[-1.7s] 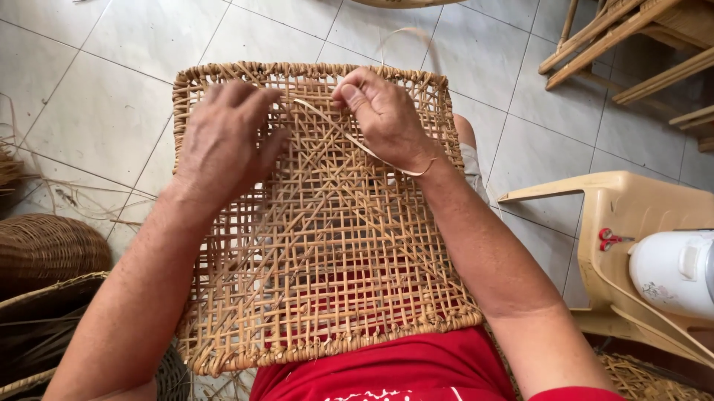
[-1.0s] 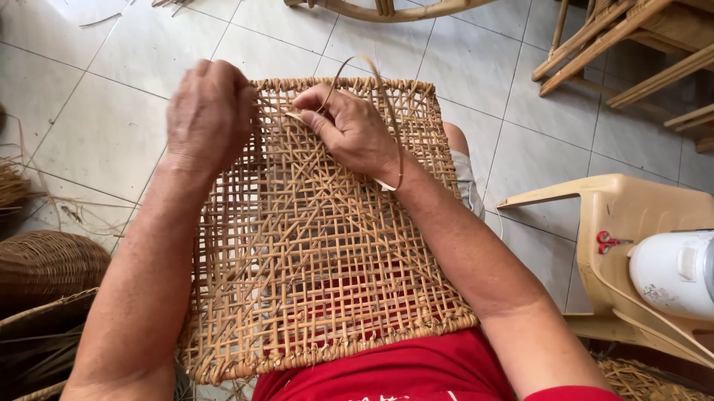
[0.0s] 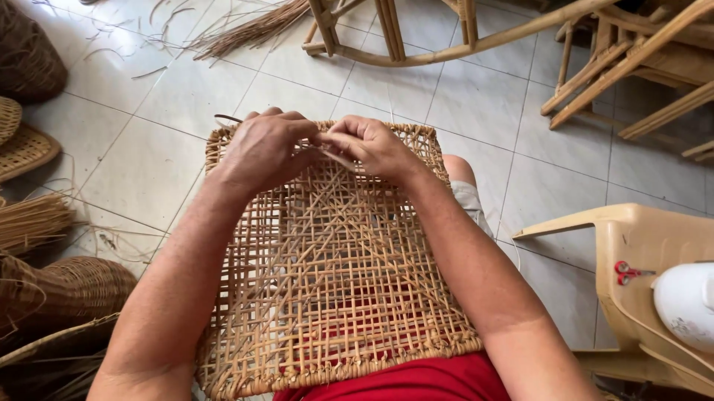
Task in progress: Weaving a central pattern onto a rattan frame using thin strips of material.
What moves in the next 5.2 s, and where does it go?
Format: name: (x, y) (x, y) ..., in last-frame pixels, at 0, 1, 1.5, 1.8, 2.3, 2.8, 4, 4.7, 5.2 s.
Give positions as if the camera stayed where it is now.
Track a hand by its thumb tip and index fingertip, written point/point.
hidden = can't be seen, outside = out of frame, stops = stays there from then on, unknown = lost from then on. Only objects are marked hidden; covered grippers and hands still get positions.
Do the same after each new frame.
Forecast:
square woven rattan frame: (332, 247) (329, 250) (327, 250) (323, 251) (319, 250) (314, 248) (329, 244) (332, 245) (337, 242)
thin rattan strip: (338, 159) (318, 159) (271, 117) (210, 79) (277, 129) (213, 77) (269, 126) (242, 89) (206, 72)
left hand: (314, 152)/(315, 150) (256, 135)/(254, 124) (208, 70)/(214, 76) (107, 37)/(124, 21) (273, 125)/(256, 114) (166, 26)/(162, 30) (287, 108)/(281, 123) (271, 109)/(268, 117) (266, 109)/(265, 117)
right hand: (332, 141)/(324, 145) (305, 147)/(316, 145) (311, 146)/(320, 147) (308, 148)/(317, 149) (311, 145)/(317, 151) (309, 149)/(316, 153) (311, 154)/(307, 150) (329, 150)/(317, 146) (368, 137)/(354, 134)

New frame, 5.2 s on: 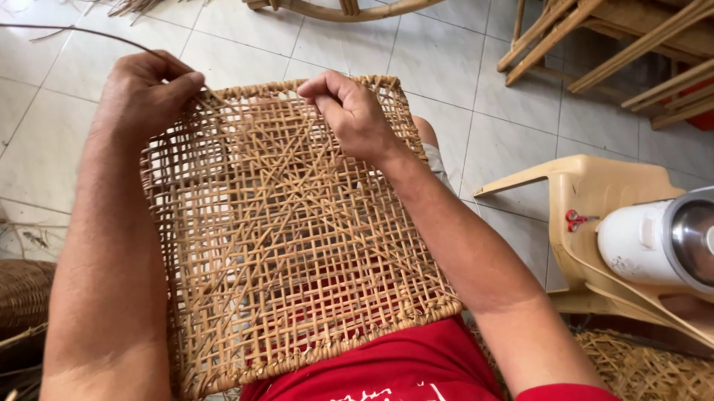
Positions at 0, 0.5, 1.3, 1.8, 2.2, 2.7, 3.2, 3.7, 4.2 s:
square woven rattan frame: (296, 223) (304, 203) (350, 147) (366, 149) (370, 139) (381, 181) (362, 213) (365, 203) (365, 203)
thin rattan strip: (112, 37) (100, 68) (53, 39) (110, 98) (111, 96) (94, 128) (98, 225) (103, 176) (137, 142)
left hand: (199, 77)/(200, 86) (186, 76)/(189, 78) (183, 37)/(185, 45) (183, 82)/(188, 91) (181, 83)/(186, 89) (225, 119)/(232, 125) (202, 189)/(216, 189) (171, 166)/(188, 163) (75, 150)/(102, 164)
right hand: (320, 99)/(304, 97) (446, 207)/(452, 162) (501, 99)/(488, 52) (521, 76)/(501, 29) (540, 70)/(523, 15) (478, 106)/(464, 87) (456, 120)/(446, 107) (307, 140)/(280, 118) (208, 159)/(214, 174)

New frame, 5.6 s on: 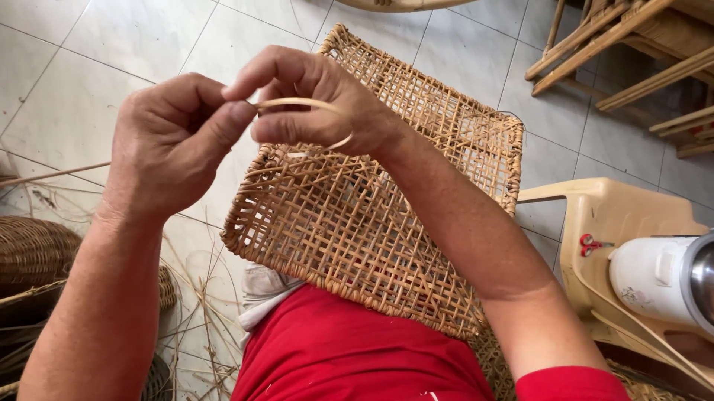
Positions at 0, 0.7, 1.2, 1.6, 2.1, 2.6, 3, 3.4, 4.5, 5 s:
square woven rattan frame: (377, 184) (377, 184) (377, 184) (377, 184) (382, 185) (363, 180) (352, 177) (343, 210) (337, 211) (329, 212)
thin rattan strip: (296, 101) (315, 78) (308, 32) (455, 56) (479, 93) (407, 98) (484, 40) (461, 150) (441, 254) (444, 242)
left hand: (250, 107)/(232, 128) (150, 144)/(159, 148) (182, 121)/(188, 116) (130, 130)/(173, 111) (242, 203)/(185, 140) (234, 210)/(241, 186) (176, 110)/(199, 108) (226, 113)/(205, 62) (300, 83)/(278, 82) (305, 165)/(304, 144)
right hand: (257, 137)/(235, 98) (213, 119)/(190, 99) (256, 65)/(244, 88) (272, 55)/(262, 79) (353, 39)/(338, 45) (411, 49)/(406, 56) (456, 69)/(444, 79) (483, 125)/(465, 125) (405, 140)/(382, 115) (398, 116)/(376, 103)

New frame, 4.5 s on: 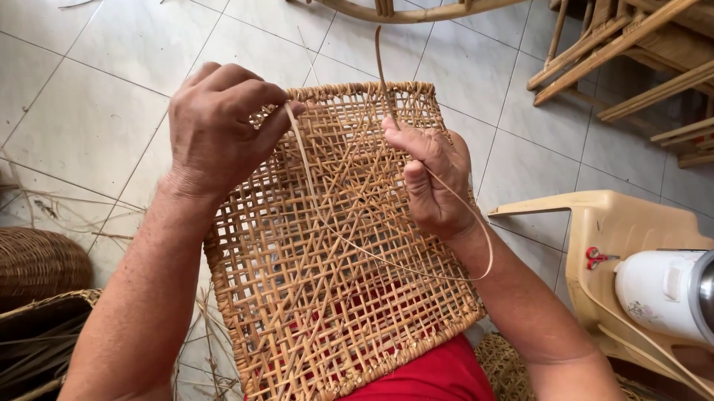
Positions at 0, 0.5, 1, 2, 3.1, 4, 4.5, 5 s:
thin rattan strip: (446, 277) (449, 264) (463, 221) (461, 183) (492, 112) (439, 135) (376, 90) (364, 57)
left hand: (303, 102)/(281, 101) (307, 183)/(307, 162) (303, 194)/(328, 160) (294, 106)/(277, 120) (301, 102)/(296, 106) (313, 190)/(321, 171) stops
right hand: (410, 163)/(387, 136) (403, 139)/(381, 124) (384, 115)/(362, 121) (390, 96)/(367, 106) (399, 91)/(377, 103) (340, 115)/(335, 136) (302, 90)/(304, 118) (296, 67)/(299, 102)

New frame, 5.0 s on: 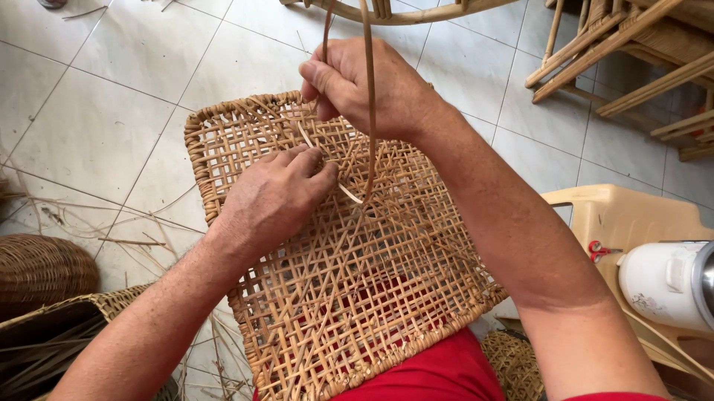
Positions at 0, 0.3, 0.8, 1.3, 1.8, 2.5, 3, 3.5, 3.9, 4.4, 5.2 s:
thin rattan strip: (368, 56) (346, 58) (338, 59) (255, 232) (244, 217) (366, 242) (509, 251) (551, 263) (521, 261) (512, 92) (369, 31)
left hand: (319, 185)/(330, 164) (318, 183)/(332, 160) (319, 191)/(325, 166) (274, 126)/(282, 110) (273, 121)/(279, 108) (273, 98)/(277, 93) (266, 76)/(290, 83) (284, 103)/(294, 101) (260, 106)/(270, 102) (322, 197)/(336, 151) (355, 223)/(356, 164)
right hand: (304, 66)/(307, 100) (292, 46)/(300, 81) (296, 63)/(295, 89) (292, 173)/(289, 174) (281, 124)/(277, 131) (320, 127)/(300, 123) (325, 119)/(301, 111) (329, 124)/(307, 117) (340, 142)/(318, 134) (358, 89)/(335, 96) (288, 60)/(288, 80)

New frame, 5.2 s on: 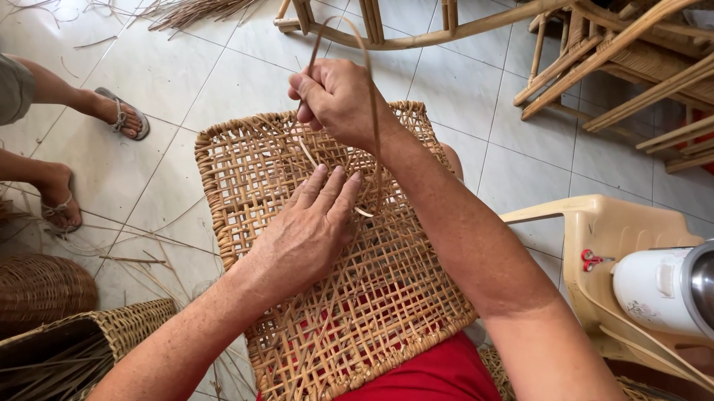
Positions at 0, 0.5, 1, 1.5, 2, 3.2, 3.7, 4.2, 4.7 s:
thin rattan strip: (366, 56) (371, 155) (357, 211) (343, 229) (347, 229) (360, 220) (364, 208) (388, 243) (380, 230)
left hand: (355, 231)/(355, 175) (353, 244)/(356, 187) (327, 270)/(353, 215) (336, 280)/(363, 235) (346, 283)/(386, 246) (360, 272)/(395, 230) (334, 314)/(358, 258) (328, 283)/(345, 248) (345, 263)/(368, 236)
right hand: (293, 81)/(293, 99) (297, 140)/(293, 144) (298, 175)/(290, 156) (287, 161)/(281, 149) (291, 172)/(286, 159) (288, 147)/(282, 138) (290, 164)/(284, 148) (293, 159)/(285, 143) (300, 133)/(294, 126)

